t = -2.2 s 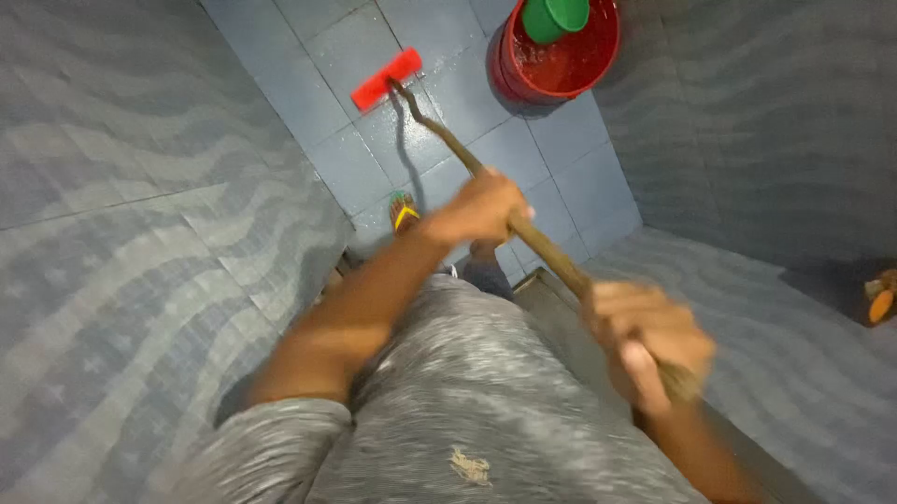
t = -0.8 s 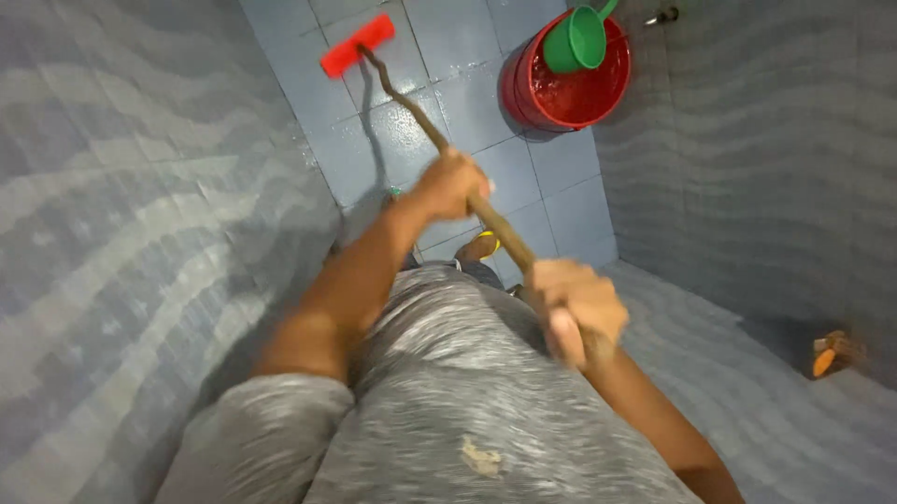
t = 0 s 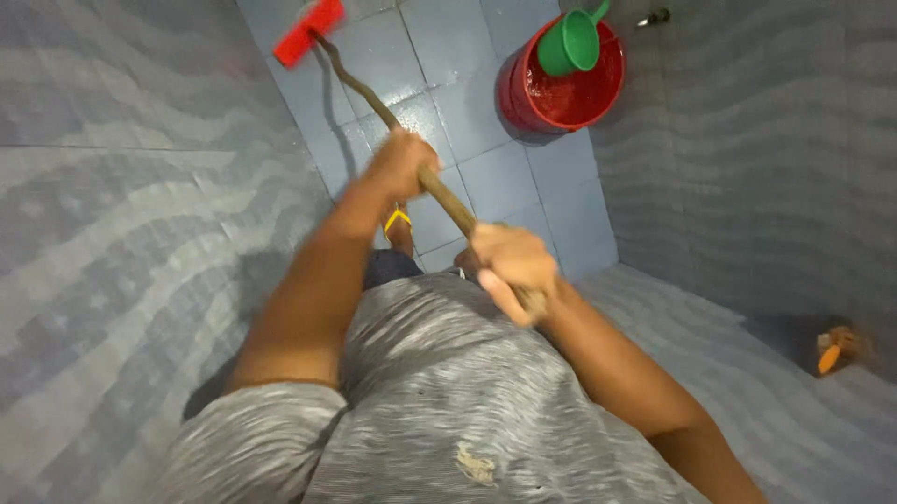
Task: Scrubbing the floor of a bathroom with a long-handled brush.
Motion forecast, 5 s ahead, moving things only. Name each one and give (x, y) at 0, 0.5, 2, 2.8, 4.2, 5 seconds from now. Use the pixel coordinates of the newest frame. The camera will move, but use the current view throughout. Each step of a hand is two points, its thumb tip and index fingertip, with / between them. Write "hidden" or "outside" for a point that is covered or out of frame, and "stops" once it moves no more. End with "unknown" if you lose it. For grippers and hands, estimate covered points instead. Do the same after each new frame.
red floor brush with long wooden handle: (387, 116) (384, 120) (426, 136) (485, 176) (516, 143) (500, 113)
left hand: (434, 174)/(429, 176) (436, 169)/(421, 176) (470, 195)/(462, 199) (515, 249)/(529, 243) (541, 212)/(534, 212) (528, 179)/(519, 181)
right hand: (483, 270)/(511, 286) (475, 270)/(490, 285) (538, 291)/(561, 310) (619, 365)/(638, 393) (625, 322)/(625, 351) (597, 298)/(590, 318)

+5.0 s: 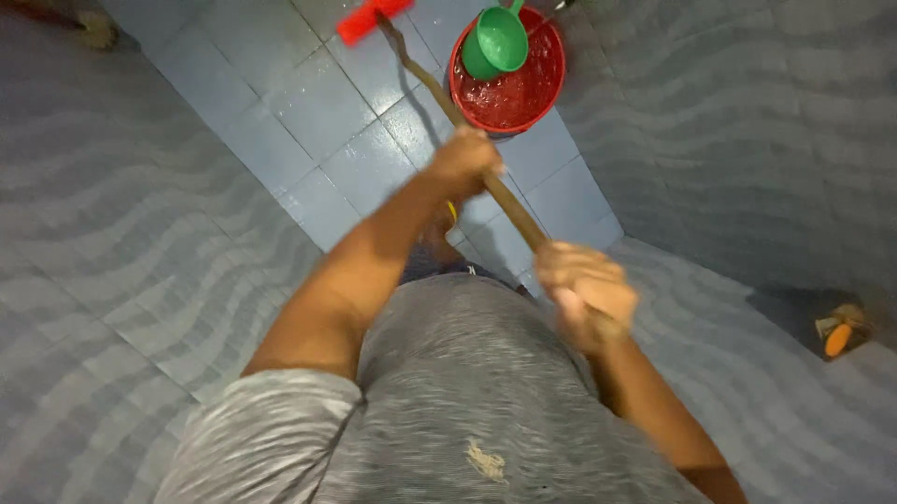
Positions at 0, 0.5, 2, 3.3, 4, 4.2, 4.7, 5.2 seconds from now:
red floor brush with long wooden handle: (451, 113) (440, 98) (433, 98) (419, 115) (375, 93) (387, 134) (343, 92) (309, 64)
left hand: (498, 175)/(489, 179) (490, 151)/(486, 150) (495, 160)/(488, 159) (502, 177)/(492, 183) (462, 128)/(453, 138) (475, 175)/(464, 180) (439, 144)/(431, 141) (414, 119)/(409, 117)
right hand: (561, 283)/(561, 304) (555, 253)/(565, 272) (550, 266)/(579, 296) (589, 282)/(615, 300) (531, 248)/(546, 268) (538, 297)/(574, 315) (485, 241)/(533, 254) (446, 210)/(492, 223)

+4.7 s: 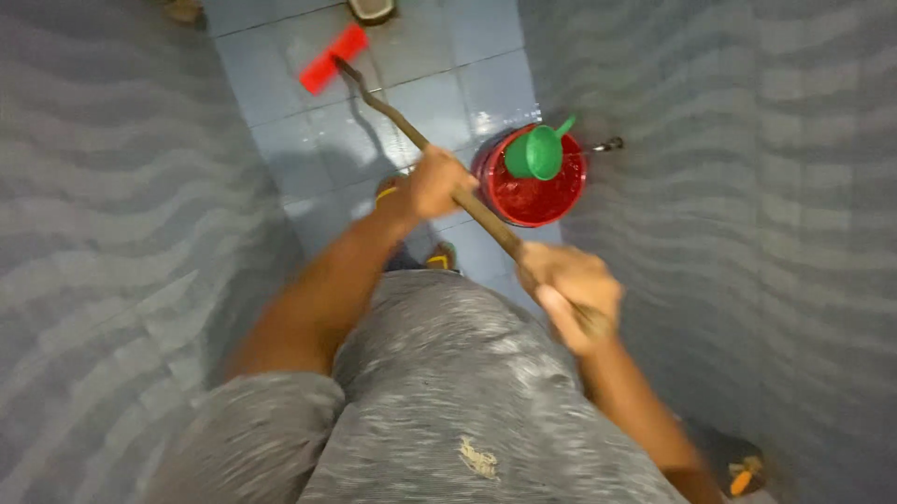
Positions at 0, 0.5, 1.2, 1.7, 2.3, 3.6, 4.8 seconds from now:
red floor brush with long wooden handle: (415, 136) (392, 105) (397, 151) (360, 113) (329, 85) (387, 163) (452, 269)
left hand: (466, 197)/(459, 193) (448, 170)/(445, 168) (453, 214)/(447, 213) (416, 179)/(417, 171) (398, 134)/(391, 139) (450, 206)/(438, 213) (501, 312)/(483, 319)
right hand: (539, 289)/(571, 309) (510, 256)/(540, 276) (539, 321)/(568, 335) (480, 262)/(519, 277) (459, 206)/(478, 228) (508, 300)/(537, 317) (659, 454)/(632, 473)

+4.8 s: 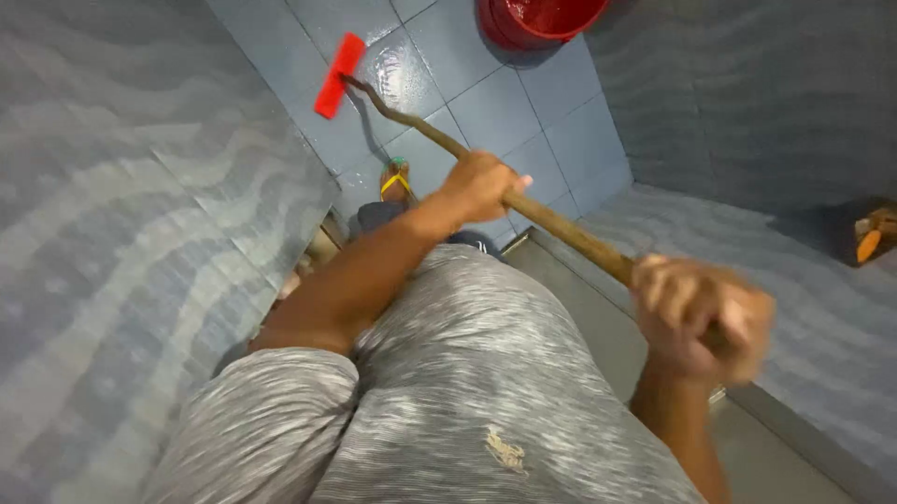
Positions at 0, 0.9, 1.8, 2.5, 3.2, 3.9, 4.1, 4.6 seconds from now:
red floor brush with long wooden handle: (451, 146) (463, 178) (466, 171) (472, 164) (493, 187) (497, 196) (469, 169) (489, 186)
left hand: (528, 187)/(510, 199) (512, 245)/(533, 230) (516, 230)/(508, 228) (507, 229)/(511, 225) (528, 252)/(547, 247) (537, 257)/(532, 255) (507, 229)/(503, 226) (532, 253)/(528, 249)
right hand: (735, 316)/(698, 340) (727, 375)/(692, 387) (674, 352)/(657, 365) (713, 349)/(696, 364) (760, 369)/(731, 393) (779, 385)/(748, 402) (691, 341)/(668, 349) (746, 381)/(714, 395)

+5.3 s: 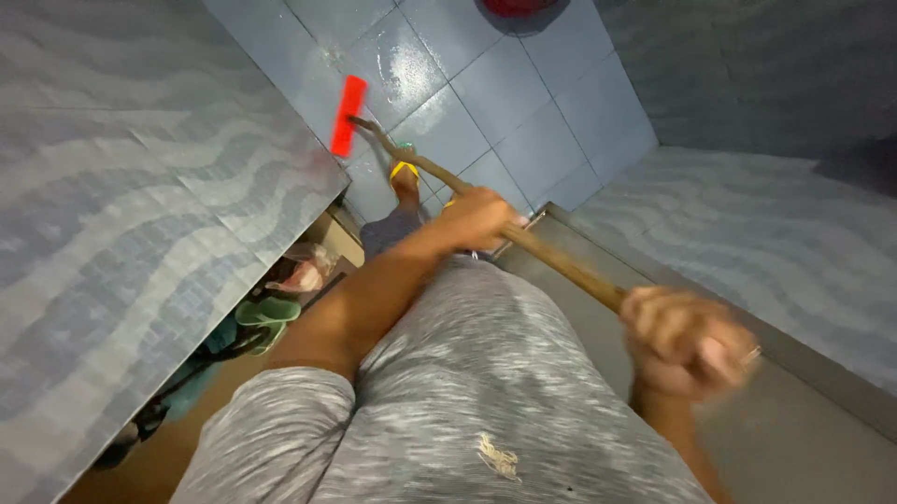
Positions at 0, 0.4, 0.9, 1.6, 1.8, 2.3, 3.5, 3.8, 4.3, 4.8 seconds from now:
red floor brush with long wooden handle: (448, 178) (453, 163) (424, 138) (440, 158) (457, 186) (452, 171) (439, 155) (439, 165) (463, 175) (454, 176)
left hand: (515, 231)/(508, 229) (521, 220)/(505, 220) (493, 190)/(476, 191) (503, 213)/(502, 211) (537, 241)/(517, 248) (517, 223)/(515, 220) (502, 214)/(503, 211) (499, 225)/(505, 219) (528, 229)/(524, 224) (522, 229)/(510, 230)
right hand: (705, 347)/(675, 362) (713, 354)/(684, 371) (653, 301)/(639, 321) (699, 325)/(679, 348) (744, 354)/(718, 372) (753, 329)/(724, 351) (696, 323)/(677, 346) (692, 335)/(663, 346) (739, 355)/(710, 364) (736, 352)/(704, 368)

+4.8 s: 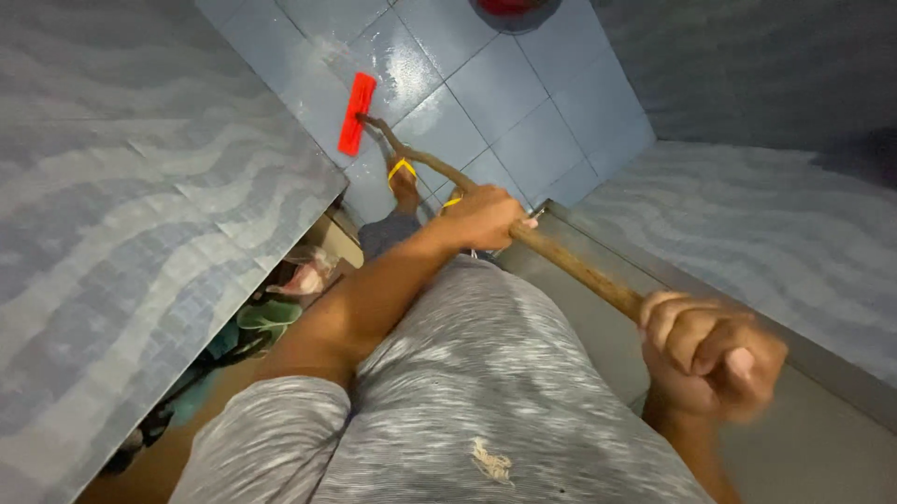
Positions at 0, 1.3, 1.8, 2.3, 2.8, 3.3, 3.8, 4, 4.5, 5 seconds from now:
red floor brush with long wooden handle: (454, 175) (443, 154) (447, 161) (450, 165) (465, 173) (456, 153) (449, 140) (492, 184) (488, 171) (466, 159)
left hand: (522, 228)/(510, 229) (507, 213)/(497, 211) (519, 218)/(500, 220) (524, 219)/(506, 223) (530, 229)/(524, 230) (488, 215)/(484, 212) (490, 203)/(479, 196) (521, 246)/(517, 239) (517, 237)/(516, 230) (494, 222)/(487, 217)
right hand: (738, 359)/(705, 374) (683, 336)/(660, 347) (693, 349)/(664, 362) (721, 350)/(693, 367) (749, 361)/(710, 375) (675, 345)/(641, 357) (642, 322)/(612, 333) (742, 404)/(697, 408) (730, 395)/(697, 400) (670, 357)/(636, 366)

